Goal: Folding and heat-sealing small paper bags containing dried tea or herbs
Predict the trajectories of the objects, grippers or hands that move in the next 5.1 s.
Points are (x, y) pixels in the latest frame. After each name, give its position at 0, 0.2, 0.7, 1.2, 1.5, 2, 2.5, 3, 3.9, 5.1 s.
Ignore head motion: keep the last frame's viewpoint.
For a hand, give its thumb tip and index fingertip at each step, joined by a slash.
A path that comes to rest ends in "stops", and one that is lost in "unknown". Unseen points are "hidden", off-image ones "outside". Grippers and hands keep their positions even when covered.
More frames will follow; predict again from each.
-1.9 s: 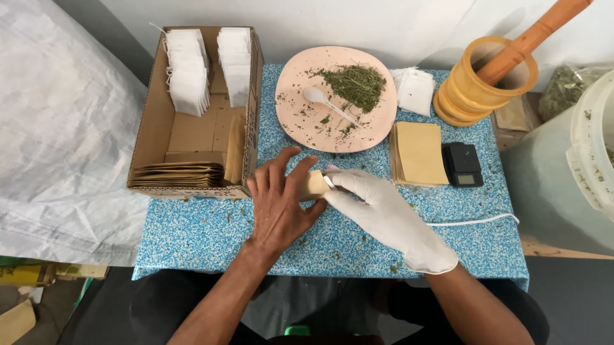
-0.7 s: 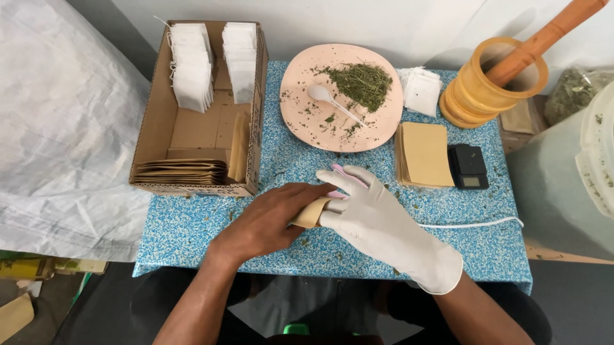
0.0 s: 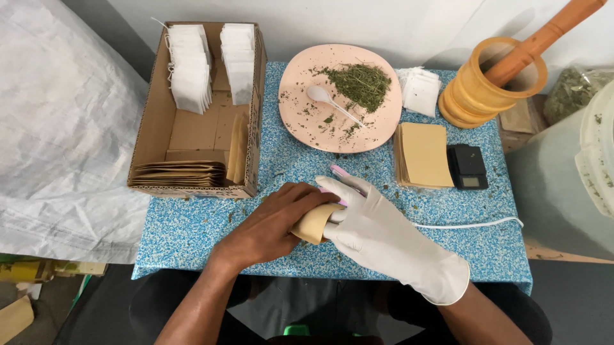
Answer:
brown paper pouch: (312, 223) (314, 225) (312, 218) (317, 221) (317, 219) (322, 209) (324, 205) (328, 205) (325, 191) (329, 210)
left hand: (302, 232)/(337, 199) (307, 233)/(339, 202) (306, 224)/(338, 197) (313, 233)/(339, 200) (309, 233)/(338, 197) (294, 217)/(329, 173) (303, 214)/(329, 171) (321, 220)/(335, 171) (328, 200)/(341, 200) (328, 199)/(324, 209)
right hand: (336, 224)/(338, 234) (331, 236)/(333, 235) (330, 224)/(333, 225) (327, 227)/(319, 209) (332, 221)/(328, 207) (352, 218)/(353, 221) (334, 218)/(337, 212) (341, 210)/(354, 215) (324, 214)/(320, 193) (331, 195)/(331, 204)

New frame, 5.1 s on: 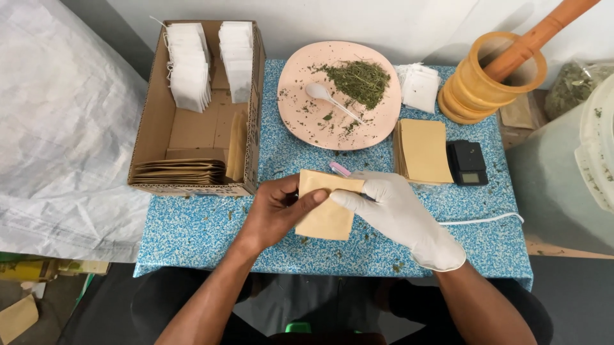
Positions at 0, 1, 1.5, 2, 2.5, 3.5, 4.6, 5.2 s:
brown paper pouch: (328, 205) (327, 218) (319, 197) (309, 170) (316, 176) (330, 195) (331, 202) (328, 222)
pink mini heat sealer: (345, 173) (345, 173) (345, 173) (345, 173) (358, 198) (366, 181) (358, 187) (349, 204)
left hand: (327, 194)/(323, 204) (312, 187)/(313, 195) (301, 177)/(302, 177) (290, 169)/(297, 172) (297, 173)/(304, 177) (316, 194)/(325, 184) (322, 204)/(318, 154) (329, 215)/(340, 191)
right hand: (330, 190)/(330, 200) (329, 186)/(335, 204) (323, 205)/(326, 209) (347, 176)/(370, 162) (348, 210)/(359, 185) (356, 202)/(348, 162) (353, 199)/(357, 190) (341, 215)/(351, 209)

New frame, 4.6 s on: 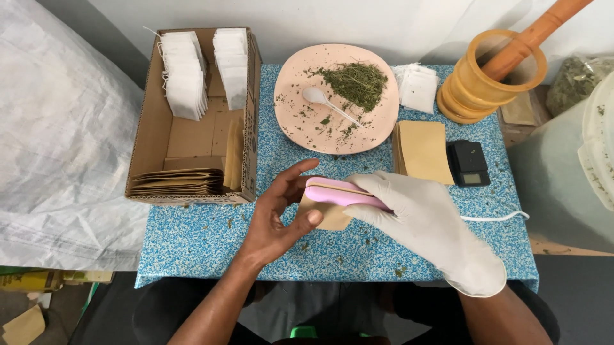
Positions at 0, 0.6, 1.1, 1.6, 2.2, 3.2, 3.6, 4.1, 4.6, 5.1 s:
brown paper pouch: (328, 211) (327, 231) (329, 241) (330, 241) (335, 231) (327, 220) stops
pink mini heat sealer: (355, 196) (346, 214) (350, 221) (348, 221) (352, 212) (352, 199) (350, 198) stops
left hand: (318, 214)/(314, 162) (327, 224)/(336, 200) (330, 233)/(347, 212) (329, 231)/(348, 212) (321, 223)/(333, 209) (317, 209)/(327, 216) (311, 204)/(320, 215) stops
right hand: (351, 207)/(355, 197) (339, 223)/(350, 216) (341, 226)/(365, 227) (341, 227)/(368, 226) (346, 222)/(360, 223) (352, 205)/(348, 198) (350, 206)/(345, 195) (348, 207)/(343, 193) (347, 204)/(344, 196) (344, 201)/(344, 200)

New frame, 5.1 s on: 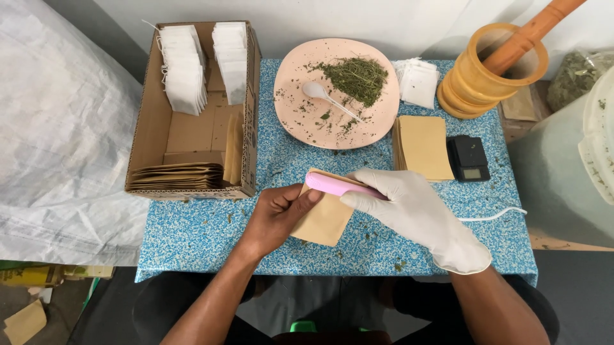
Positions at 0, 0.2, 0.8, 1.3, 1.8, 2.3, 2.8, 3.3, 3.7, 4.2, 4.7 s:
right hand: (344, 194)/(344, 194) (343, 193)/(344, 194) (340, 187)/(341, 186) (337, 189)/(336, 183) (335, 187)/(335, 182) (336, 186)/(336, 184) (336, 186)/(336, 177) (335, 189)/(334, 174) stops

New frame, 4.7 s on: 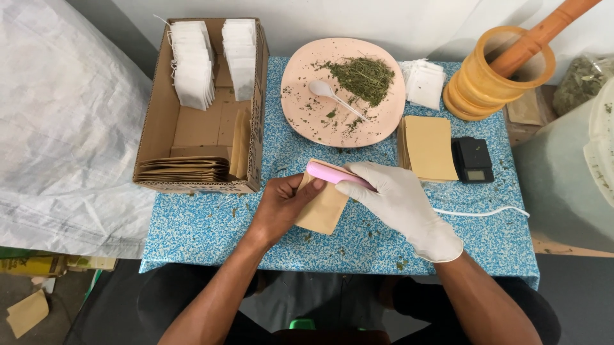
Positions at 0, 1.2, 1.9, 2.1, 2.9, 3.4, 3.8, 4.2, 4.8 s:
brown paper pouch: (322, 199) (322, 200) (322, 200) (323, 200) (323, 197) (322, 194) (315, 185) (304, 177) (313, 178)
pink mini heat sealer: (345, 177) (345, 177) (346, 177) (345, 177) (346, 177) (350, 175) (378, 148) (363, 176) (360, 189)
left hand: (322, 183)/(326, 196) (321, 183)/(327, 193) (322, 183)/(327, 194) (322, 182)/(328, 192) (320, 184)/(325, 193) (320, 182)/(326, 192) (312, 170)/(319, 182) (296, 162)/(305, 171) (302, 169)/(312, 171)
right hand: (340, 183)/(340, 168) (339, 184)/(338, 169) (340, 183)/(340, 168) (340, 184)/(340, 168) (341, 182)/(339, 171) (337, 181)/(338, 164) (370, 158)/(376, 132) (350, 186)/(358, 165) (344, 201)/(354, 177)

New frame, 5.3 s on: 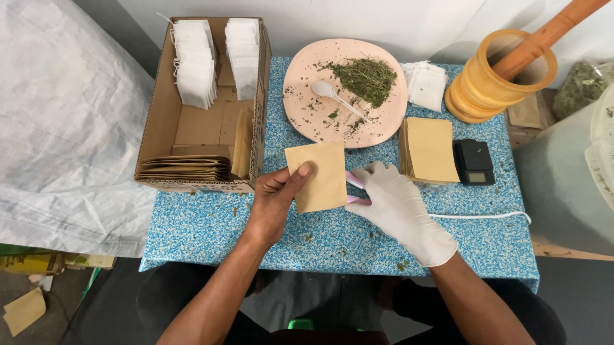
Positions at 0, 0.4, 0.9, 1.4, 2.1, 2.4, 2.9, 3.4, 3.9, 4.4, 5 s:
brown paper pouch: (318, 177) (317, 173) (329, 168) (337, 205) (302, 181) (178, 118) (186, 142) (195, 149) stops
left hand: (303, 170)/(314, 170) (303, 165)/(320, 171) (310, 179)/(320, 188) (324, 182)/(335, 170) (277, 176)/(297, 172) (152, 117)/(159, 101) (172, 139)/(176, 129) (176, 148)/(188, 147) (174, 117)/(183, 113) (196, 100)/(182, 99) (182, 98)/(179, 103)
right hand: (345, 203)/(355, 176) (353, 179)/(346, 171) (361, 166)/(354, 162) (359, 185)/(347, 185) (350, 193)/(341, 178) (377, 171)/(365, 157) (371, 169)/(359, 158) (354, 173)/(345, 165) (345, 175)/(341, 171) (348, 170)/(345, 166) (350, 170)/(345, 167)

